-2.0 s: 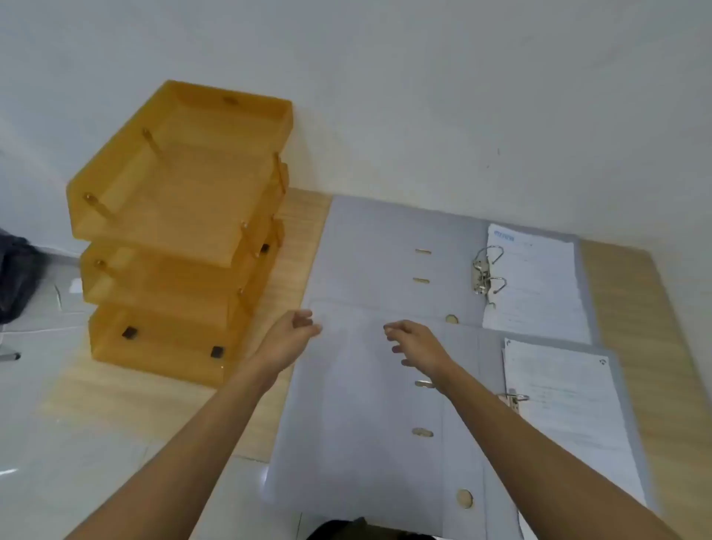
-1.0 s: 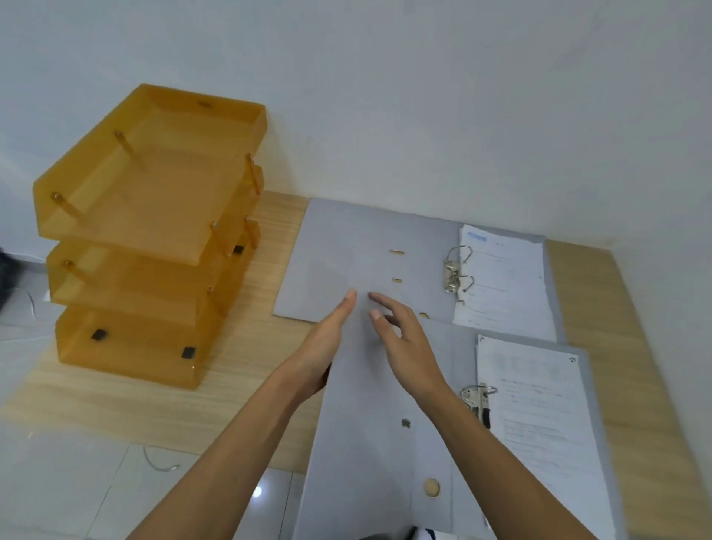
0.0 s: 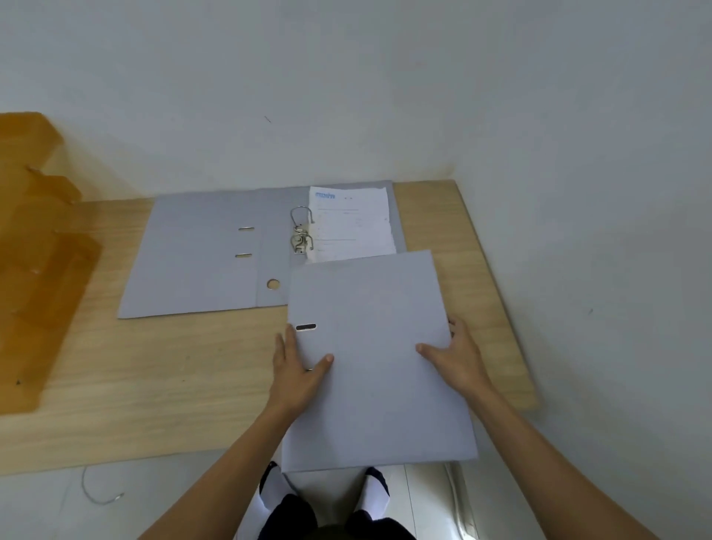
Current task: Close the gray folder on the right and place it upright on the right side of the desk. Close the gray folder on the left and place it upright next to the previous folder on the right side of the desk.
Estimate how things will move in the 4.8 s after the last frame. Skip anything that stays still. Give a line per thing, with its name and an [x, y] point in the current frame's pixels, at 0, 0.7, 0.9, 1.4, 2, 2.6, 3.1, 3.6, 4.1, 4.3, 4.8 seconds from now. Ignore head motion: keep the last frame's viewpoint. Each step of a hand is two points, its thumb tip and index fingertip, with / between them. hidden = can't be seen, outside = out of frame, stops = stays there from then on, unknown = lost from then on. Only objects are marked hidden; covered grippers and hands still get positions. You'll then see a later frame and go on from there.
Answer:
gray lever arch folder: [376, 359] [373, 367] [372, 369] [399, 352] [471, 251] [489, 224] [500, 185] stops
left hand: [333, 352]/[290, 324] [342, 374]/[311, 352] [337, 370]/[321, 361] [379, 325]/[395, 328] [462, 314]/[461, 255] [486, 273]/[475, 216] [504, 229]/[485, 170] [508, 223]/[481, 174] [479, 226]/[461, 182] [416, 251]/[401, 223] [247, 295]/[251, 295]
right hand: [417, 350]/[437, 323] [391, 381]/[396, 335] [375, 379]/[386, 339] [398, 325]/[413, 304] [456, 290]/[493, 234] [516, 249]/[528, 230] [524, 232]/[523, 216] [526, 246]/[518, 211] [495, 226]/[494, 206] [445, 248]/[439, 238] [314, 292]/[310, 301]

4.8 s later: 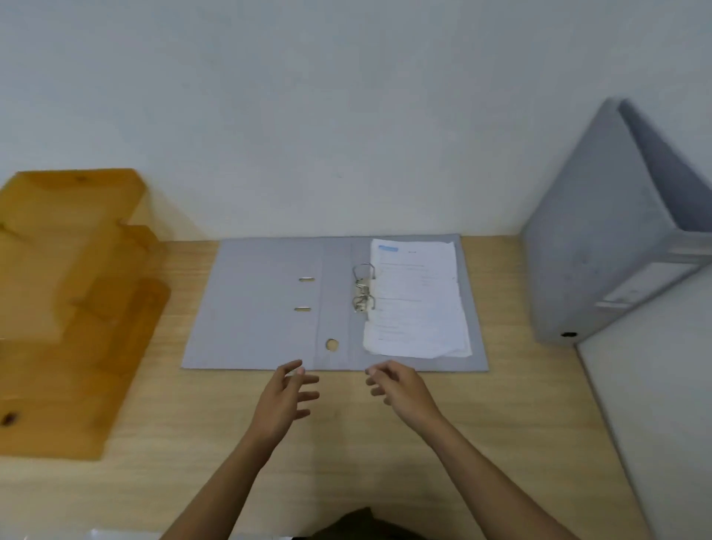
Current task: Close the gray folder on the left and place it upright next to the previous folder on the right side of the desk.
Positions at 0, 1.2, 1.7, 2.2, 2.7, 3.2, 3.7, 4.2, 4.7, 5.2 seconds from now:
gray lever arch folder: [336, 303] [327, 295] [342, 296] [368, 293] [385, 310] [387, 312] [406, 280] [455, 246] [491, 270] [524, 246]
left hand: [300, 367]/[303, 362] [178, 303]/[185, 299] [239, 276]/[274, 267] [328, 316]/[304, 302] [368, 341]/[326, 320] [328, 307]/[337, 327] [416, 275]/[425, 283] [473, 340]/[456, 272] [497, 355]/[475, 296] [523, 326]/[505, 264]
right hand: [371, 370]/[366, 378] [230, 299]/[226, 301] [245, 274]/[254, 264] [396, 318]/[404, 281] [434, 356]/[446, 312] [414, 342]/[421, 328] [433, 286]/[428, 280] [462, 311]/[487, 251] [522, 345]/[525, 310] [559, 316]/[560, 327]

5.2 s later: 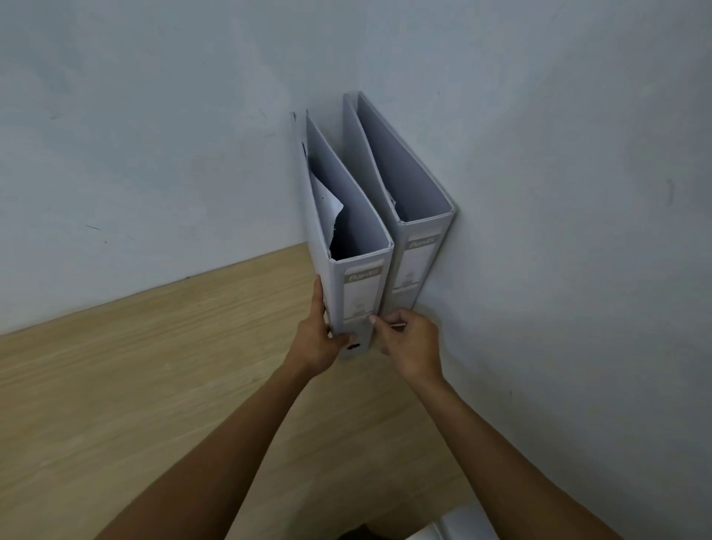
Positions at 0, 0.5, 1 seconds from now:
left hand: [349, 335]/[317, 278] [352, 320]/[329, 274] [342, 324]/[328, 276]
right hand: [371, 317]/[376, 327] [377, 298]/[382, 308] [385, 303]/[382, 308]

